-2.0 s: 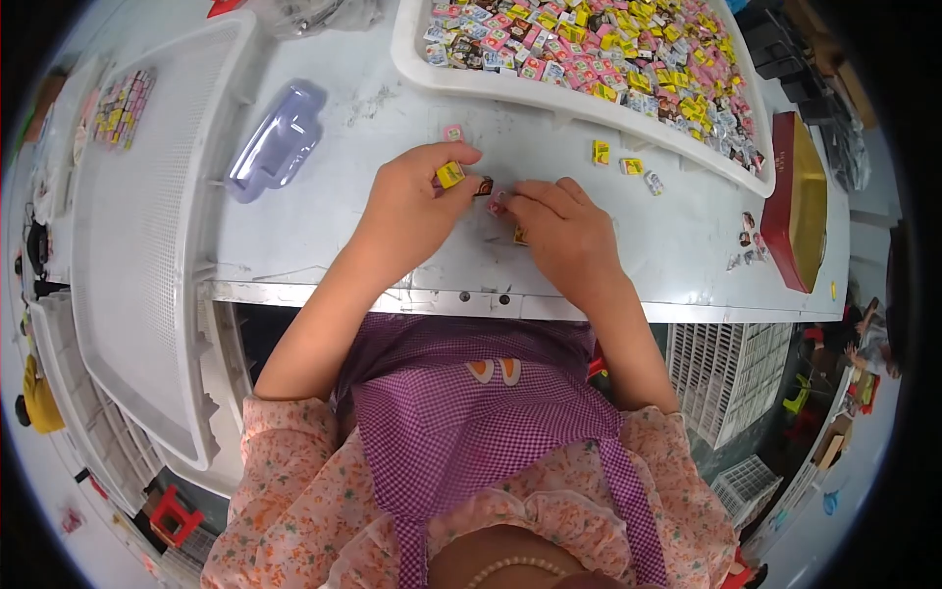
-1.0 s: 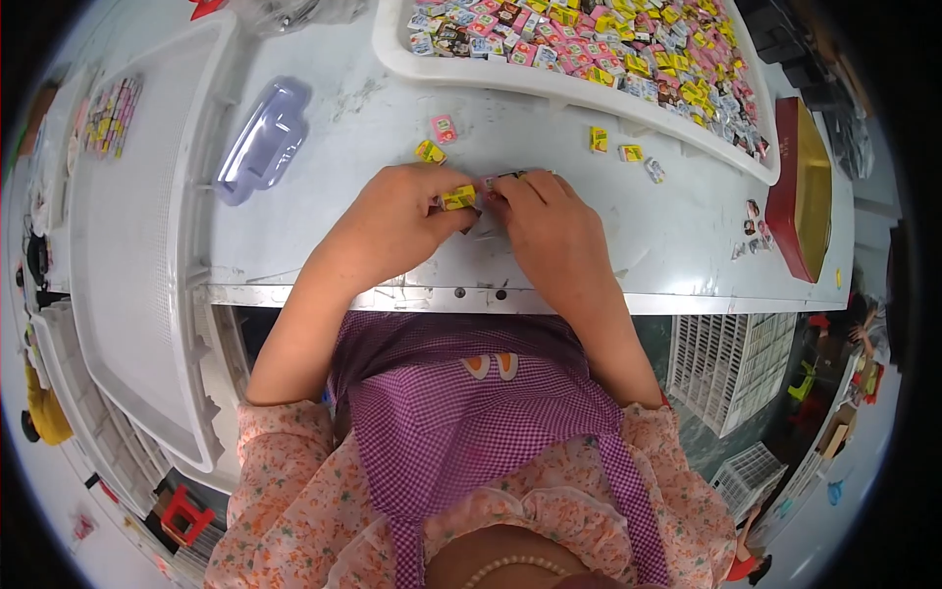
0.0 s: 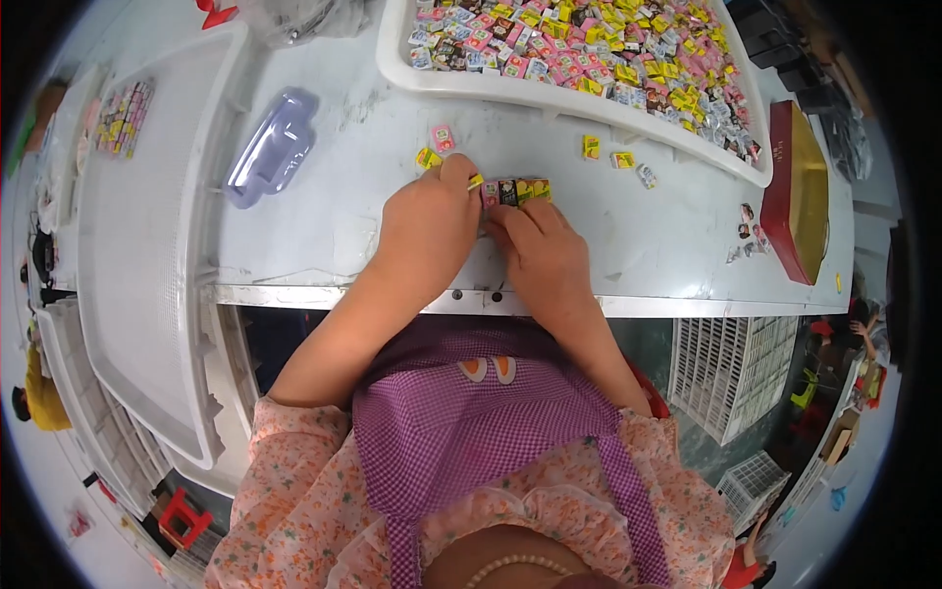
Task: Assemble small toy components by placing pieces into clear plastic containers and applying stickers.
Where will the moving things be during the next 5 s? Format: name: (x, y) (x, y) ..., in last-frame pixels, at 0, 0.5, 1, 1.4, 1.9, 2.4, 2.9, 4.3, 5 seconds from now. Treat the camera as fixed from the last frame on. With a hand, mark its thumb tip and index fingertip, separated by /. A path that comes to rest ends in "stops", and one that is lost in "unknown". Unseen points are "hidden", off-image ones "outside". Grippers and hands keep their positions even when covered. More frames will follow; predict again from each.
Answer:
clear blister tray with colorful pieces: (508, 193) (499, 196) (499, 196) (499, 196) (489, 196) (489, 197) (489, 196) (489, 192) (481, 193)
small yellow toy carton: (474, 181) (431, 168) (426, 186) (444, 207) (443, 202) (439, 200) (440, 201) hidden (441, 238)
left hand: (469, 190)/(461, 180) (411, 161)/(440, 151) (424, 195)/(427, 173) (433, 198)/(438, 189) (428, 217)/(436, 185) (426, 219)/(430, 191) (427, 220)/(433, 194) (430, 218)/(428, 200) (433, 244)/(422, 197)
right hand: (497, 229)/(495, 213) (567, 61)/(570, 41) (565, 77)/(565, 48) (456, 205)/(458, 179) (465, 217)/(460, 189) (464, 218)/(456, 192) (463, 217)/(462, 180) (459, 225)/(456, 192) (454, 244)/(445, 213)

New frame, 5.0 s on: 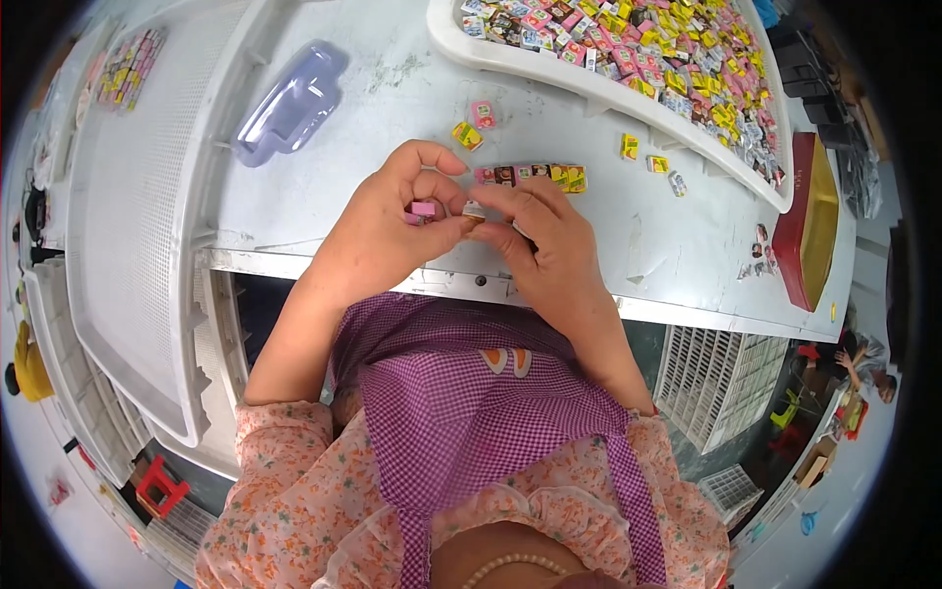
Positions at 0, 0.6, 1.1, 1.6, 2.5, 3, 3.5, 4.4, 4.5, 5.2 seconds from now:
small yellow toy carton: (471, 221) (468, 256) (486, 178) (468, 181) hidden hidden hidden (468, 180) stops
left hand: (461, 226)/(454, 175) (460, 247)/(466, 207) (441, 211)/(441, 161) (448, 211)/(449, 170) (417, 233)/(483, 182) (419, 232)/(470, 183) (418, 231)/(473, 183) (420, 195)/(439, 141) (425, 181)/(449, 145) (432, 174)/(457, 172)
right hand: (484, 228)/(479, 196) (464, 276)/(469, 237) (487, 196)/(493, 170) (481, 200)/(472, 169) (553, 220)/(558, 180) (499, 216)/(491, 176) (499, 225)/(498, 187) (632, 195)/(604, 174) (643, 190)/(611, 165) (536, 217)/(535, 183)

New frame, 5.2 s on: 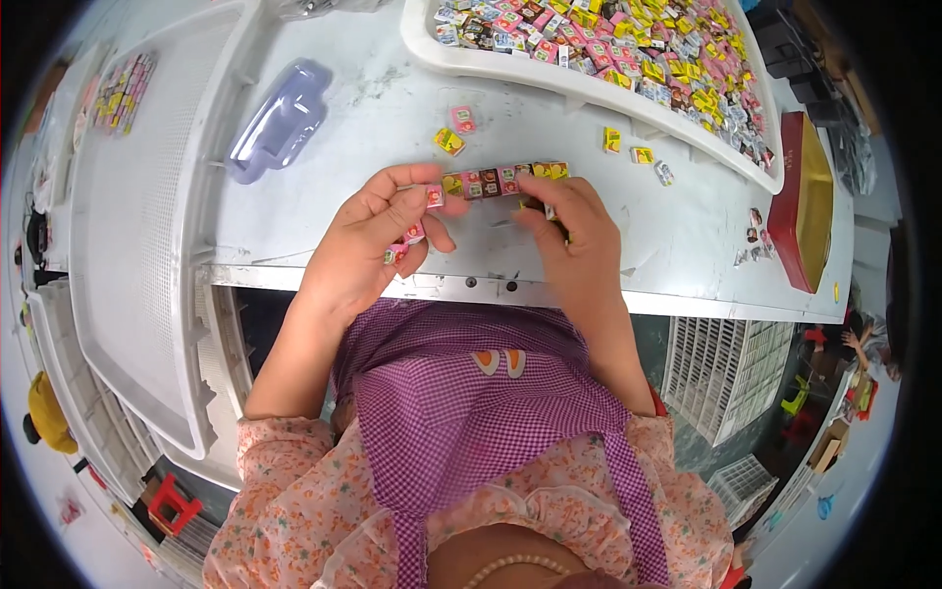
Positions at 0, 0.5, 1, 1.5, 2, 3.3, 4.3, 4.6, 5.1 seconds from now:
clear blister tray with colorful pieces: (506, 184) (507, 186) (508, 188) (506, 187) (505, 188) (507, 186) (506, 191) (515, 194) (534, 190)
small yellow toy carton: (453, 184) (453, 184) (453, 184) (453, 184) (453, 184) (453, 184) (452, 191) (463, 203) (497, 234)
left hand: (415, 181)/(441, 177) (426, 195)/(442, 183) (488, 221)/(499, 203) (483, 239)/(493, 219) (444, 249)/(492, 202) (537, 92)/(523, 42) (460, 213)/(440, 169) (456, 191)/(461, 189) (473, 230)/(472, 222)
right hand: (523, 216)/(518, 183) (514, 225)/(513, 191) (536, 222)/(524, 192) (539, 223)/(532, 201) (570, 221)/(563, 190) (586, 206)/(585, 175) (553, 201)/(563, 157) (562, 201)/(578, 161) (549, 222)/(529, 215)

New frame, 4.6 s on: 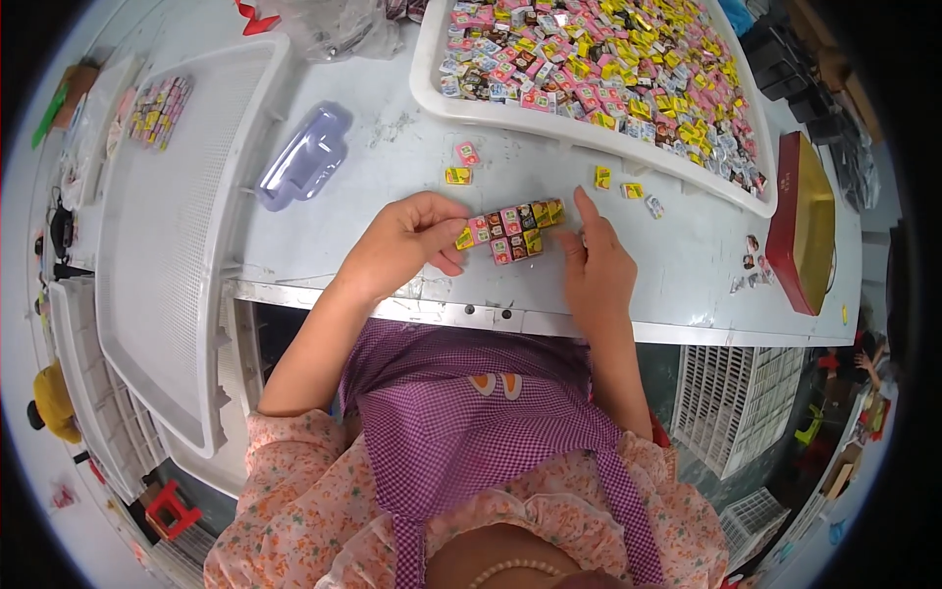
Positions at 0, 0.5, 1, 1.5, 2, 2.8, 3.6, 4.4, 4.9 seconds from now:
stack of translucent purple blister trays: (305, 156) (305, 156) (305, 156) (305, 156) (305, 156) (305, 156) (410, 219) (430, 239) (430, 238)
clear blister tray with colorful pieces: (511, 228) (528, 223) (509, 240) (443, 305) (199, 135) (181, 112) stops
small yellow toy carton: (464, 237) (495, 264) hidden hidden hidden hidden hidden hidden hidden
left hand: (457, 226)/(463, 224) (470, 261)/(471, 254) (461, 287)/(460, 263) (385, 261)/(409, 242) (172, 191)/(183, 177) (171, 137)/(166, 143) (384, 267)/(382, 204) (423, 286)/(417, 241) (421, 283)/(409, 227)
right hand: (557, 234)/(571, 196) (542, 254)/(525, 248) (494, 288)/(495, 264) (455, 358)/(445, 329) (539, 240)/(523, 218) (557, 236)/(544, 216) (529, 236)/(514, 232) (451, 197)/(445, 172) (449, 197)/(442, 171)

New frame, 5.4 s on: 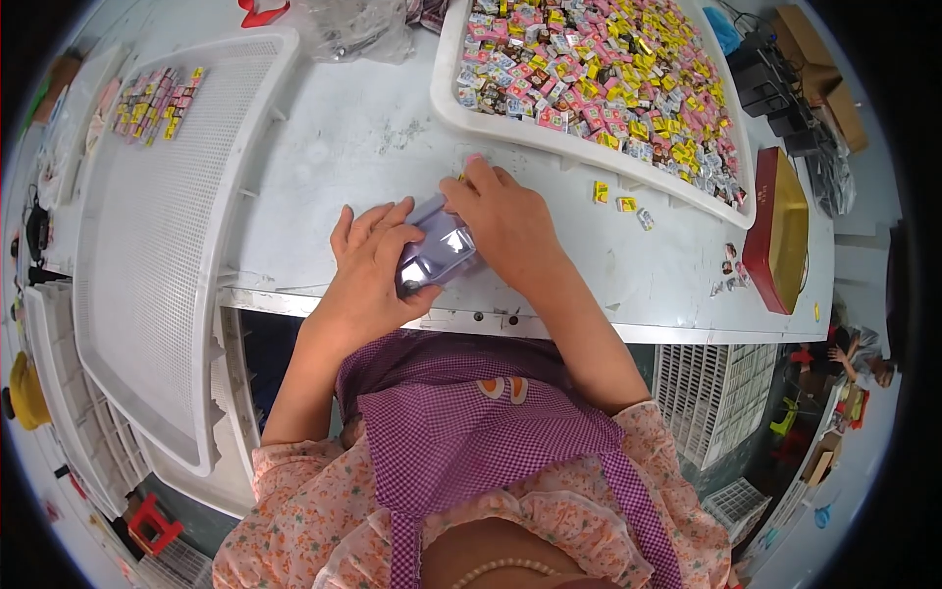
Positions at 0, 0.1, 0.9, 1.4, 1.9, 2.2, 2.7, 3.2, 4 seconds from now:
stack of translucent purple blister trays: (436, 246) (436, 246) (441, 245) (421, 229) (417, 244) (429, 253) (386, 237) (384, 247) (386, 251)
clear plastic blister tray: hidden hidden hidden (555, 235) (521, 243) (521, 243) (521, 243) (521, 243) hidden
right hand: (458, 210)/(452, 189) (458, 211)/(453, 191) (485, 236)/(475, 216) (558, 231)/(556, 212) (456, 237)/(453, 220) (465, 243)/(469, 234) (561, 223)/(567, 211) (433, 239)/(430, 216) (434, 246)/(425, 219)

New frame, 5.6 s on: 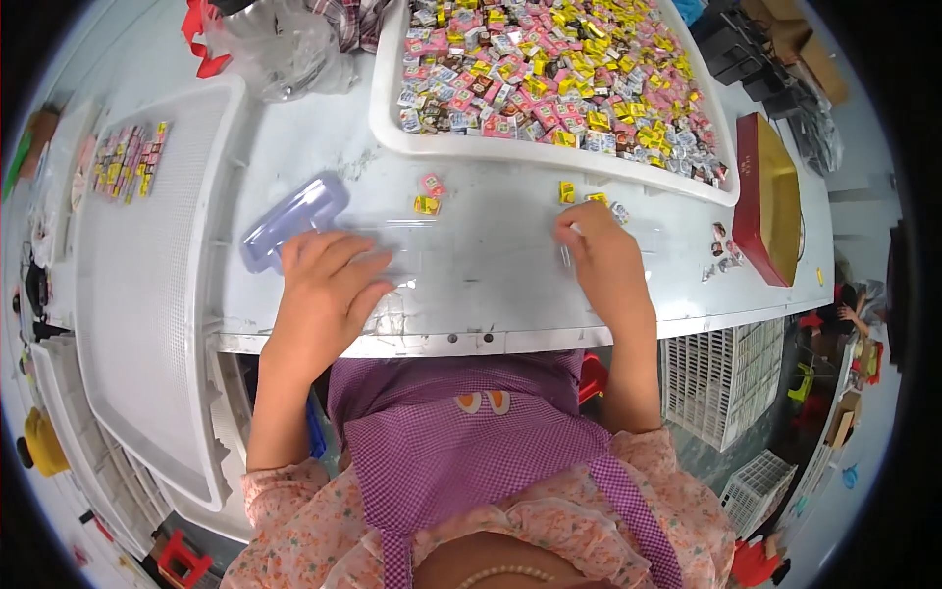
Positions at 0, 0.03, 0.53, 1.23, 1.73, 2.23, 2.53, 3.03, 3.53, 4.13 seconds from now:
small yellow toy carton: (425, 205) (425, 205) (425, 205) (425, 205) (425, 205) (425, 205) (425, 205) (425, 205) (425, 205) (453, 185)
small yellow toy carton: (567, 191) (567, 191) (566, 180) (570, 253) (547, 266) (549, 261) (544, 238) (545, 237) (546, 232) hidden
clear plastic blister tray: (596, 250) (598, 251) (620, 251) stops
left hand: (380, 287)/(382, 261) (387, 277)/(389, 250) (442, 190)/(437, 175) (475, 236)/(497, 202) (512, 278)/(520, 264) (519, 280)/(521, 267) (528, 269)/(518, 257) (524, 260)/(524, 251) (487, 255)/(504, 239) (433, 211)/(436, 193)
right hand: (565, 231)/(571, 221) (569, 225)/(574, 213) (566, 192)/(571, 172) (561, 265)/(565, 246) (552, 275)/(550, 250) (556, 271)/(546, 245) (564, 261)/(555, 240) (560, 266)/(559, 245) (543, 265)/(547, 253) (524, 250)/(519, 230)

